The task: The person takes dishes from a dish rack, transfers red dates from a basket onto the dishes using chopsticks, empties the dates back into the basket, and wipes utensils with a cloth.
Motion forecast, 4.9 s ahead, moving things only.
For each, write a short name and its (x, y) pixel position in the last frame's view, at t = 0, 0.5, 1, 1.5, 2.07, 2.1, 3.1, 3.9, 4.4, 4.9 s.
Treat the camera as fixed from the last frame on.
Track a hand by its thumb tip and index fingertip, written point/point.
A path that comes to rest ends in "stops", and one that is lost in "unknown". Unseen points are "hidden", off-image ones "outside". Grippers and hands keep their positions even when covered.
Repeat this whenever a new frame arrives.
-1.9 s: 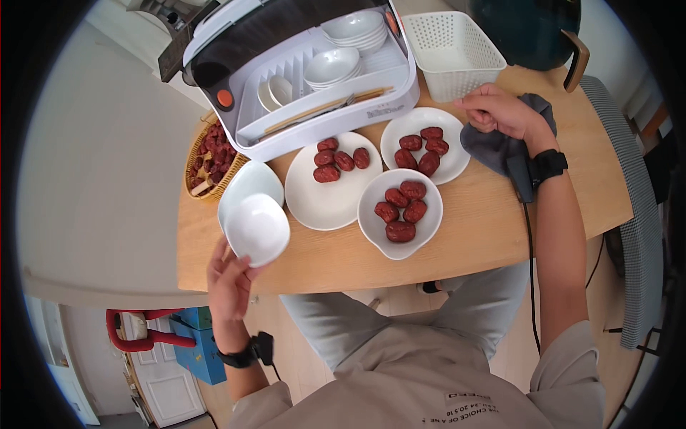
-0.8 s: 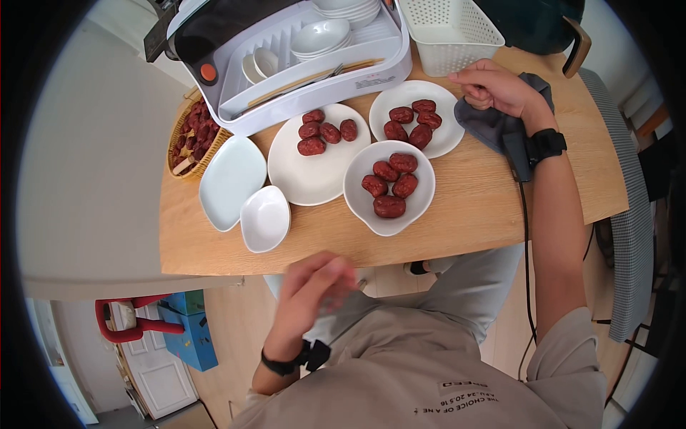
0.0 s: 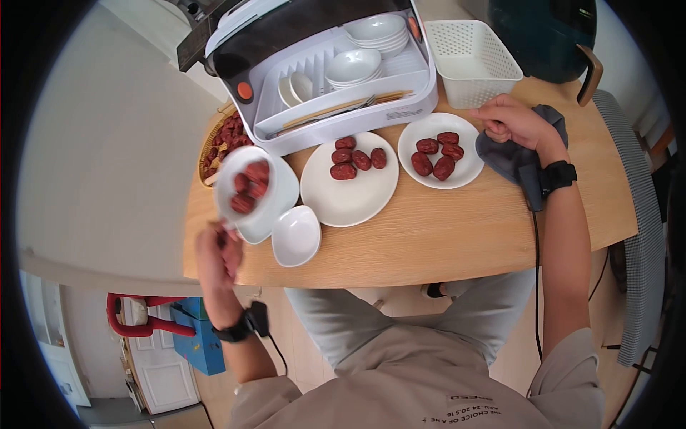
white bowl with spout: (245, 186) (187, 152) (271, 187) (414, 236) (403, 231) stops
white round saucer: (442, 150) (442, 150) (442, 150) (443, 151) (456, 148) (457, 147) (294, 154) (196, 149) (441, 161) (458, 151)
left hand: (217, 217)/(231, 237) (183, 163)/(182, 175) (236, 214)/(242, 239) (374, 259)/(377, 285) (346, 244)/(354, 270) (340, 242)/(349, 268) (256, 194)/(273, 174) (189, 173)/(187, 166) (407, 193)/(421, 172) (315, 259)/(336, 264)
right hand: (473, 111)/(501, 126) (480, 110)/(505, 125) (477, 125)/(488, 136) (472, 136)/(484, 146) (485, 128)/(493, 137) (486, 126)/(494, 135) (476, 86)/(476, 110) (473, 93)/(471, 114) (450, 116)/(435, 124) (466, 113)/(464, 113)

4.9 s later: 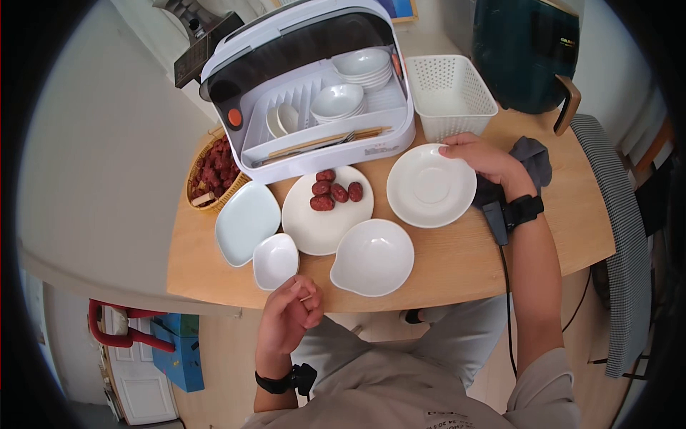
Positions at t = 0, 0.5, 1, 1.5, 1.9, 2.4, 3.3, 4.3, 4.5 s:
white round saucer: (431, 186) (421, 185) (414, 186) stops
large cream round plate: (327, 210) (327, 210) (327, 210) (327, 210) (329, 208) (316, 219) (170, 175) (330, 215) (326, 210)
left hand: (293, 284)/(312, 290) (282, 297)/(301, 281) (320, 273)/(334, 255) (323, 252)/(340, 256) (319, 241)/(340, 250) (299, 263)/(318, 259) (162, 192)/(173, 192) (316, 248)/(336, 247) (320, 242)/(339, 242)
right hand: (440, 149)/(439, 149) (435, 155)/(434, 158) (440, 154)/(445, 165) stops

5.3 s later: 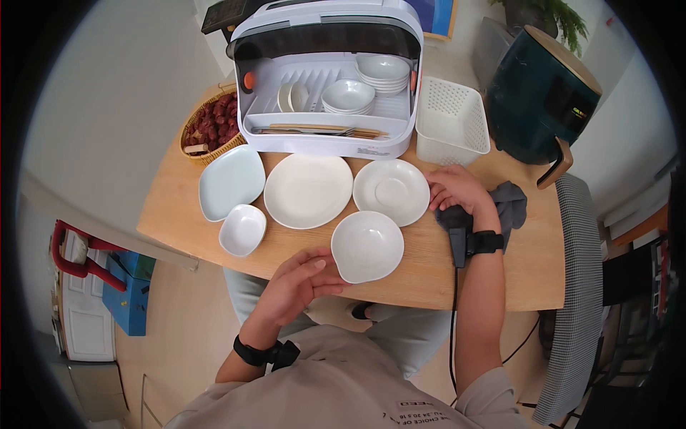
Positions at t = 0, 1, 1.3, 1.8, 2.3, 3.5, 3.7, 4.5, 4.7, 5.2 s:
bundle of chopsticks and cutlery: (324, 130) (324, 130) (324, 130) (324, 130) hidden (338, 135) stops
left hand: (321, 260)/(335, 252) (235, 251)/(243, 260) (237, 249)/(244, 257) (196, 235)/(201, 252) (192, 177)/(194, 179) (278, 137)/(281, 137) (286, 138)/(284, 135) (304, 132)/(286, 132) stops
right hand: (425, 173)/(428, 186) (401, 294)/(411, 290) (382, 293)/(381, 284) (367, 277)/(368, 265) (377, 234)/(377, 233) (359, 158)/(373, 136) (360, 158)/(373, 135) (355, 156)/(367, 137) (351, 155)/(366, 139) (352, 151)/(364, 136)

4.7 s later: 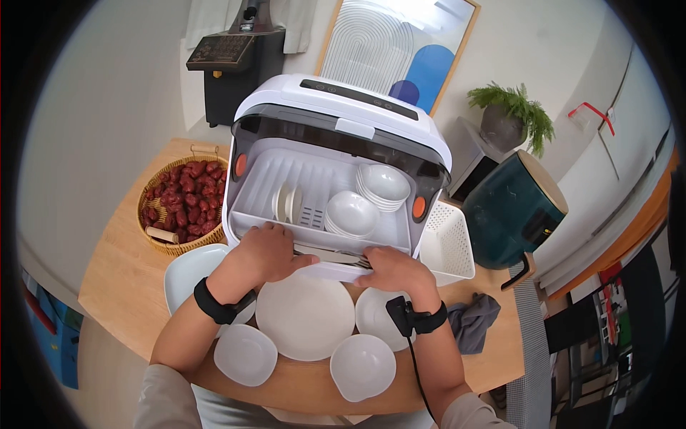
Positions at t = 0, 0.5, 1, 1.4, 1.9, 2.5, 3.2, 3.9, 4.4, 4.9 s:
bundle of chopsticks and cutlery: (332, 257) (333, 256) (332, 256) (331, 256) (326, 252) (328, 245) (340, 256) (449, 242) (442, 251) (443, 253)
left hand: (315, 258)/(279, 243) (317, 260)/(280, 245) (321, 262)/(282, 259) (319, 264)/(282, 254) (312, 263)/(289, 248) (306, 263)/(290, 243) (305, 262)/(315, 236) (273, 234)/(269, 221) (265, 220)/(255, 220) (271, 218)/(256, 224)
right hand: (358, 283)/(368, 263) (361, 280)/(368, 262) (361, 279)/(370, 265) (350, 278)/(361, 256) (334, 273)/(366, 266) (345, 265)/(365, 251) (367, 277)/(370, 251) (457, 266)/(464, 253) (447, 264)/(456, 250) (448, 252)/(454, 244)

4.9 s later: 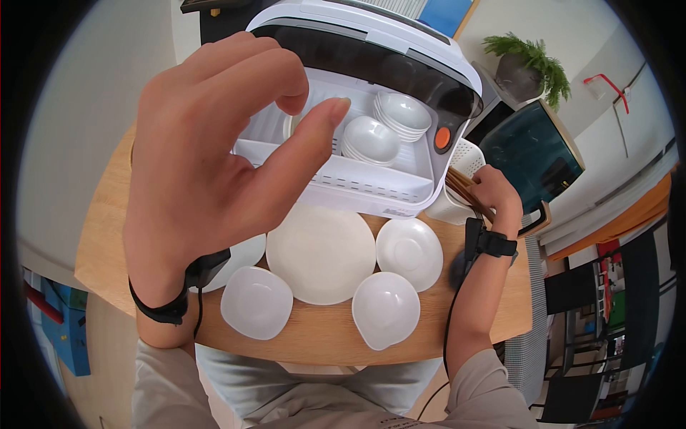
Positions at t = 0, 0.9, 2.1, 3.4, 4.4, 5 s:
bundle of chopsticks and cutlery: (466, 190) (474, 205) stops
pair of wooden chopsticks: hidden (521, 171) (166, 340) (184, 146) (178, 179) (196, 130)
red date: hidden hidden hidden hidden (103, 206) (106, 222)
left hand: (312, 104)/(292, 110) (168, 312)/(172, 319) (90, 163)/(108, 156) (115, 136)/(130, 135) stops
right hand: (470, 189)/(476, 182) (524, 183)/(526, 180) (123, 286)/(162, 318) (172, 147)/(177, 139) (170, 175)/(175, 171) (186, 129)/(192, 127)

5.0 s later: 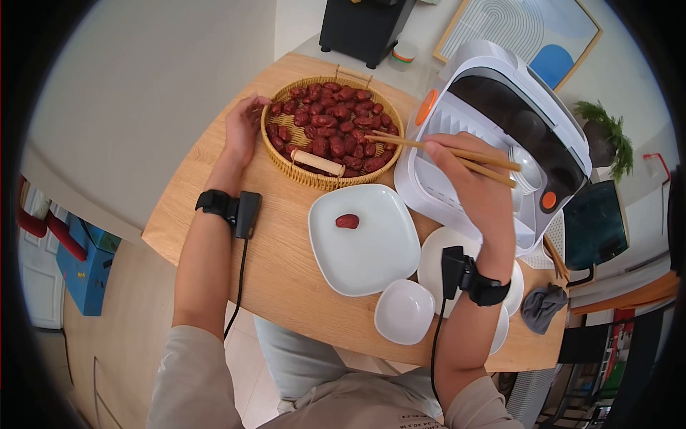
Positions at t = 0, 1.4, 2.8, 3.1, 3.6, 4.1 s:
pair of wooden chopsticks: (444, 156) (417, 143) (433, 209) (439, 149) (397, 153) (410, 147)
red date: hidden (367, 113) (357, 217) (356, 211) stops
right hand: (435, 150)/(432, 147) (419, 143)/(418, 138) (444, 202)/(441, 208) (454, 143)/(440, 152) (396, 142)/(402, 169) (411, 141)/(404, 146)

